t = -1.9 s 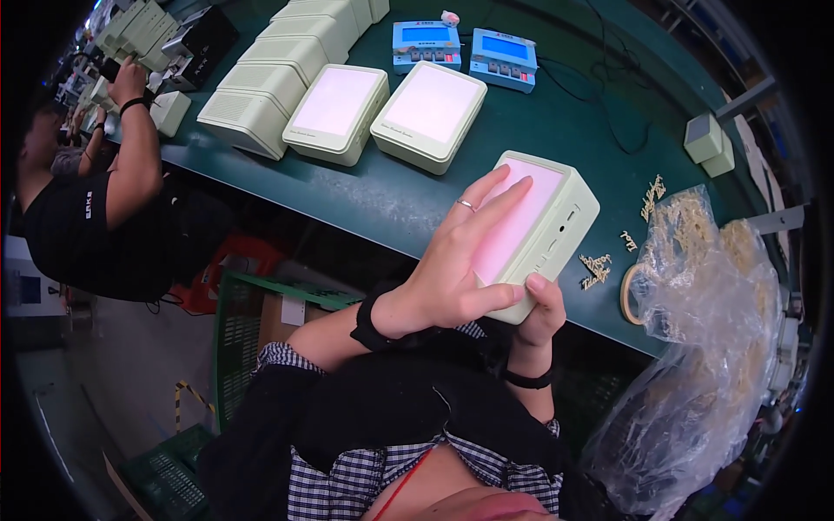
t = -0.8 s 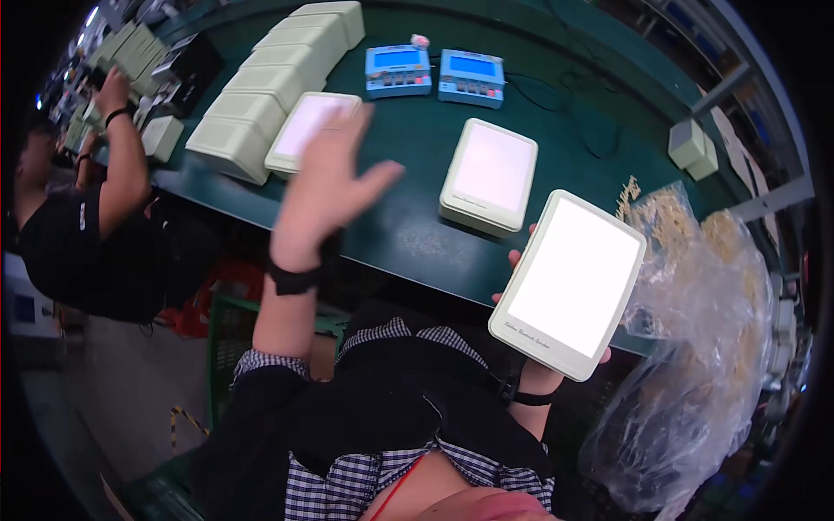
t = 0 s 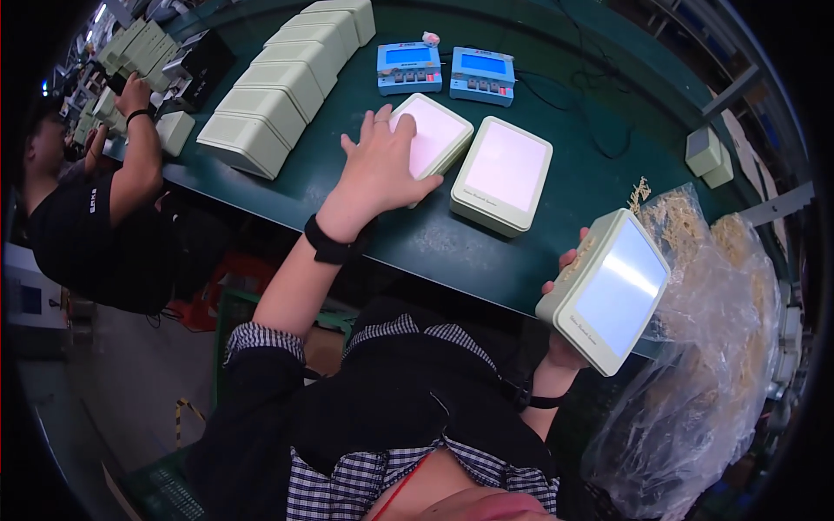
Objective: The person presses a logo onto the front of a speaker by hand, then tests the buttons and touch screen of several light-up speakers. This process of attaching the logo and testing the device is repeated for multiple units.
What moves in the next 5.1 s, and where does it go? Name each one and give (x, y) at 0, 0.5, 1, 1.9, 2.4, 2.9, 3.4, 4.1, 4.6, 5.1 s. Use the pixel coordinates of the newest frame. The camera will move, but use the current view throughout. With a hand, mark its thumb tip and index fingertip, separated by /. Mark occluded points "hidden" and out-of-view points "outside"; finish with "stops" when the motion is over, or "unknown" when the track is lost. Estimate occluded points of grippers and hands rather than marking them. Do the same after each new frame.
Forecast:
pale green light-up speaker: (607, 290) (612, 295) (609, 299) (600, 295) (596, 288) (595, 291) (664, 258) (662, 107) (683, 121) (683, 121)
pale green light-up speaker: (425, 141) (428, 143) (426, 144) (421, 145) (421, 145) (421, 145) (421, 145) (421, 145) (414, 148) (409, 155)
left hand: (423, 176)/(403, 120) (422, 188)/(406, 127) (427, 184)/(407, 124) (415, 195)/(405, 119) (414, 197)/(410, 123) (430, 187)/(418, 122) (427, 183)/(422, 127) (418, 200)/(417, 139) (417, 189)/(414, 130) (401, 141)/(411, 125)
right hand: (644, 306)/(612, 237) (645, 317)/(624, 248) (644, 319)/(624, 251) (646, 313)/(612, 244) (637, 304)/(607, 239) (642, 307)/(607, 241) (701, 301)/(688, 252) (681, 108)/(671, 113) (697, 78)/(700, 87) (514, 392)/(513, 298)

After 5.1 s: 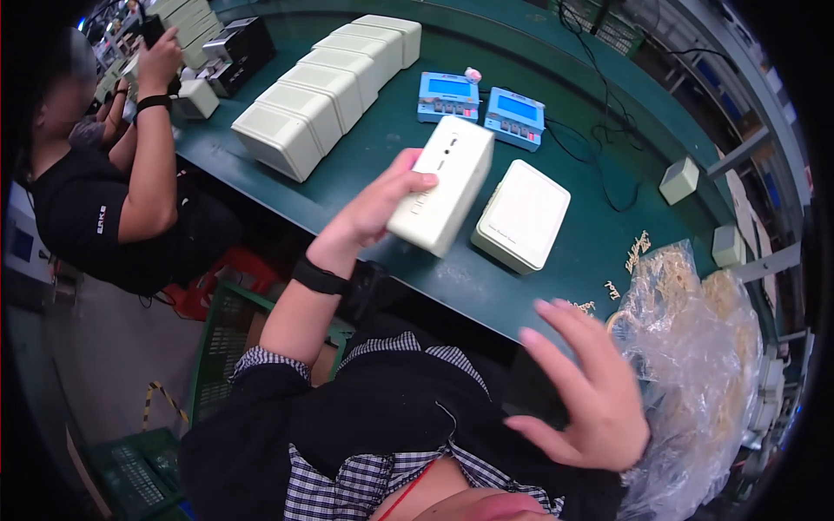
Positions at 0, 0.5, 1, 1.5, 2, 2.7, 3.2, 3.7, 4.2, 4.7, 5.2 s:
pale green light-up speaker: (440, 185) (502, 222) (606, 220) (666, 169) (660, 161) (666, 175) stops
pale green light-up speaker: (276, 141) (276, 141) (264, 142) (283, 156) (297, 158) (410, 250) (474, 270) (454, 277) stops
pale green light-up speaker: (300, 111) (300, 111) (298, 113) (315, 140) (334, 163) (416, 199) (477, 221) (457, 226) stops
gold script logo: hidden hidden hidden hidden hidden (572, 312) (586, 287) (521, 270) (489, 249) (458, 220) (461, 226)
left hand: (436, 171)/(442, 157) (490, 214)/(485, 177) (326, 129)/(294, 88) (307, 164)/(304, 120) (322, 186)/(300, 130) (363, 268)/(426, 193) (421, 286)/(503, 230) (448, 298)/(459, 223) (442, 275)/(448, 254) (414, 222)/(410, 208) (412, 223)/(410, 199)
right hand: (522, 406)/(533, 321) (470, 281)/(521, 227) (650, 260)/(643, 232) (670, 164)/(687, 175) (655, 177)/(675, 164) (581, 332)/(583, 303) (585, 292)/(588, 284) (517, 279)/(530, 242) (469, 271)/(464, 241) (474, 238)/(460, 213) (464, 248)/(457, 223)

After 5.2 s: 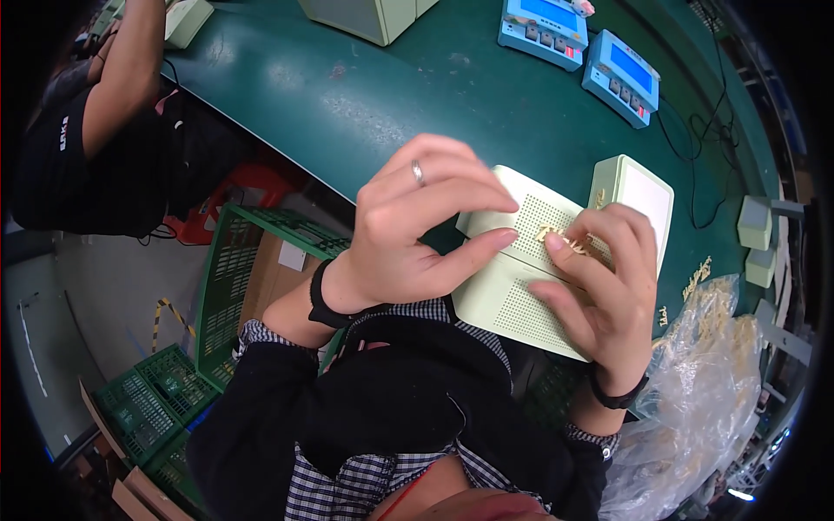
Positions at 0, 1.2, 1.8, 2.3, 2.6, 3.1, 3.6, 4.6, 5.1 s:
pale green light-up speaker: (524, 307) (524, 307) (529, 301) (536, 291) (532, 288) (535, 292) (525, 289) (522, 296) (521, 300)
pale green light-up speaker: (538, 224) (536, 214) (540, 213) (558, 215) (548, 210) (546, 207) (549, 211) (552, 220) (549, 219)
gold script logo: (560, 242) (550, 226) (550, 230) (569, 226) (560, 221) (556, 208) (542, 202) (548, 220) (551, 230)
left hand: (495, 223)/(504, 193) (540, 189)/(544, 150) (542, 212)/(540, 155) (551, 228)/(530, 189) (553, 233)/(527, 192) (567, 228)/(529, 180) (569, 230)/(530, 183) (570, 245)/(566, 216) (582, 236)/(584, 203)
right hand: (554, 272)/(558, 240) (563, 247)/(568, 231) (574, 241)/(569, 215) (570, 222)/(566, 202) (573, 228)/(563, 199) (591, 233)/(575, 180) (521, 319)/(599, 264) (524, 319)/(600, 263) (519, 325)/(599, 266)

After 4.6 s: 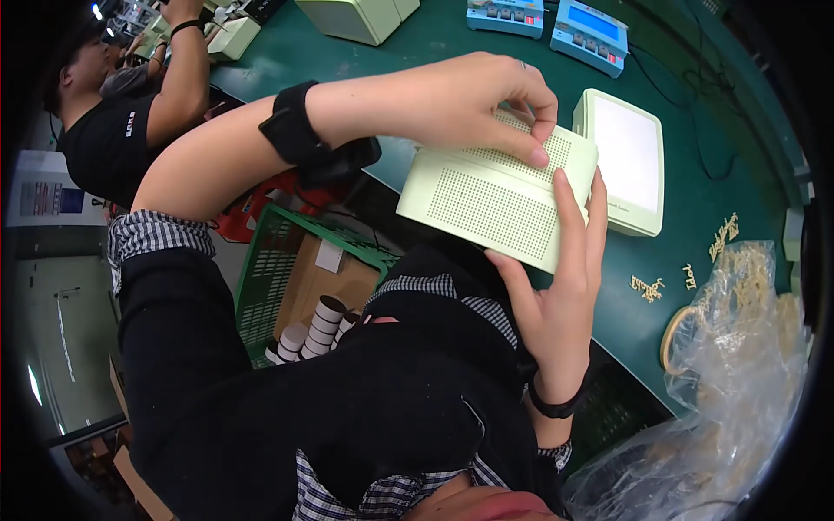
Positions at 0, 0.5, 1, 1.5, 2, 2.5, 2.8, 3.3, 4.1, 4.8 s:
gold script logo: (506, 142) (505, 145) (518, 146) (533, 148) (522, 147) (508, 141) (511, 139) (506, 141) (527, 135) (520, 158)
left hand: (532, 161)/(525, 137) (531, 139)/(541, 122) (534, 170)/(533, 134) (526, 154)/(551, 132) (509, 154)/(543, 128) (497, 165)/(518, 130) (508, 166)/(536, 128) (529, 139)/(547, 125) (511, 132)/(512, 109) (459, 148)/(479, 106)
right hand: (500, 247)/(562, 168) (494, 254)/(559, 168) (496, 250)/(556, 164) (502, 243)/(562, 163) (499, 245)/(560, 164) (497, 247)/(560, 164) (498, 246)/(560, 166) (495, 247)/(557, 165) (506, 245)/(560, 164) (549, 171)/(543, 144)

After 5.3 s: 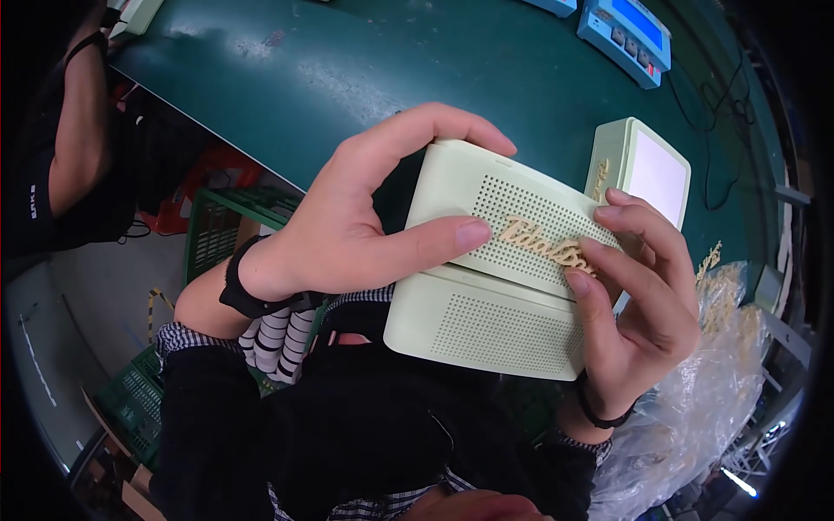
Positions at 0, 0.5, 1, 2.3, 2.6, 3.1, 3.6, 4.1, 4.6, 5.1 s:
pale green light-up speaker: (489, 327) (488, 324) (486, 327) (504, 281) (506, 283) (501, 285) (500, 298) (496, 307) (500, 314) (503, 317)
pale green light-up speaker: (519, 224) (511, 216) (514, 218) (530, 199) (530, 202) (522, 196) (525, 206) (521, 212) (522, 223) (526, 226)
gold script logo: (547, 247) (545, 238) (539, 235) (541, 182) (550, 189) (546, 182) (537, 199) (539, 205) (534, 209) (532, 217)
left hand: (469, 238)/(495, 143) (469, 225)/(487, 132) (462, 225)/(484, 134) (587, 221)/(504, 163) (593, 240)/(510, 168) (579, 217)/(511, 160) (606, 231)/(538, 165) (594, 219)/(519, 161) (595, 240)/(552, 191) (615, 236)/(575, 202)
right hand: (575, 274)/(583, 242) (576, 266)/(586, 236) (578, 270)/(575, 247) (580, 224)/(587, 164) (596, 217)/(597, 166) (590, 216)/(591, 170) (586, 223)/(585, 178) (584, 206)/(587, 176) (591, 215)/(590, 178) (594, 229)/(598, 183)

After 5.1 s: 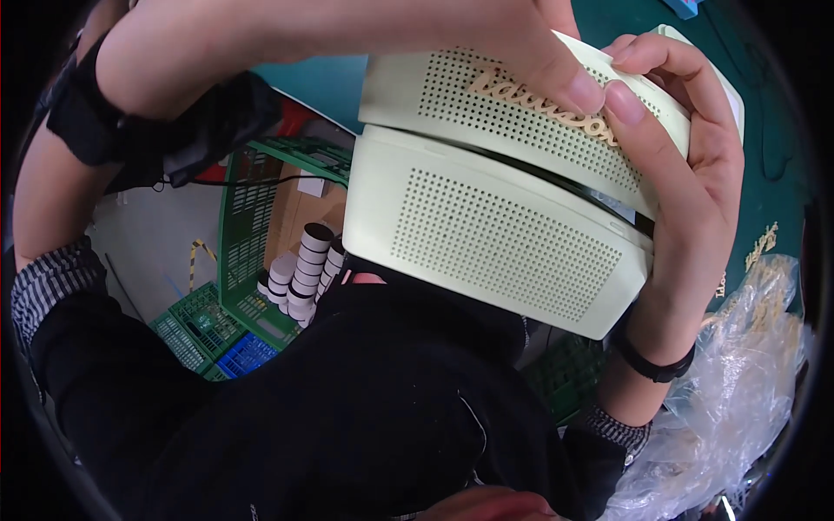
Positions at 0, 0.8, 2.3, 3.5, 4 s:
pale green light-up speaker: (499, 234) (443, 248) (422, 240) (560, 112) (550, 108)
pale green light-up speaker: (528, 104) (463, 67) (431, 73) outside outside
gold script logo: (545, 107) (563, 115) (546, 148) outside outside
gold script logo: hidden hidden hidden (671, 277) (682, 296)
left hand: (659, 122)/(603, 93) (411, 139)/outside (409, 162)/(399, 11) (484, 143)/(569, 75) (470, 155)/(510, 80)
right hand: (623, 98)/(619, 42) (585, 153)/(597, 76) (569, 142)/(547, 69) (669, 298)/(684, 285) (689, 296)/(703, 300)

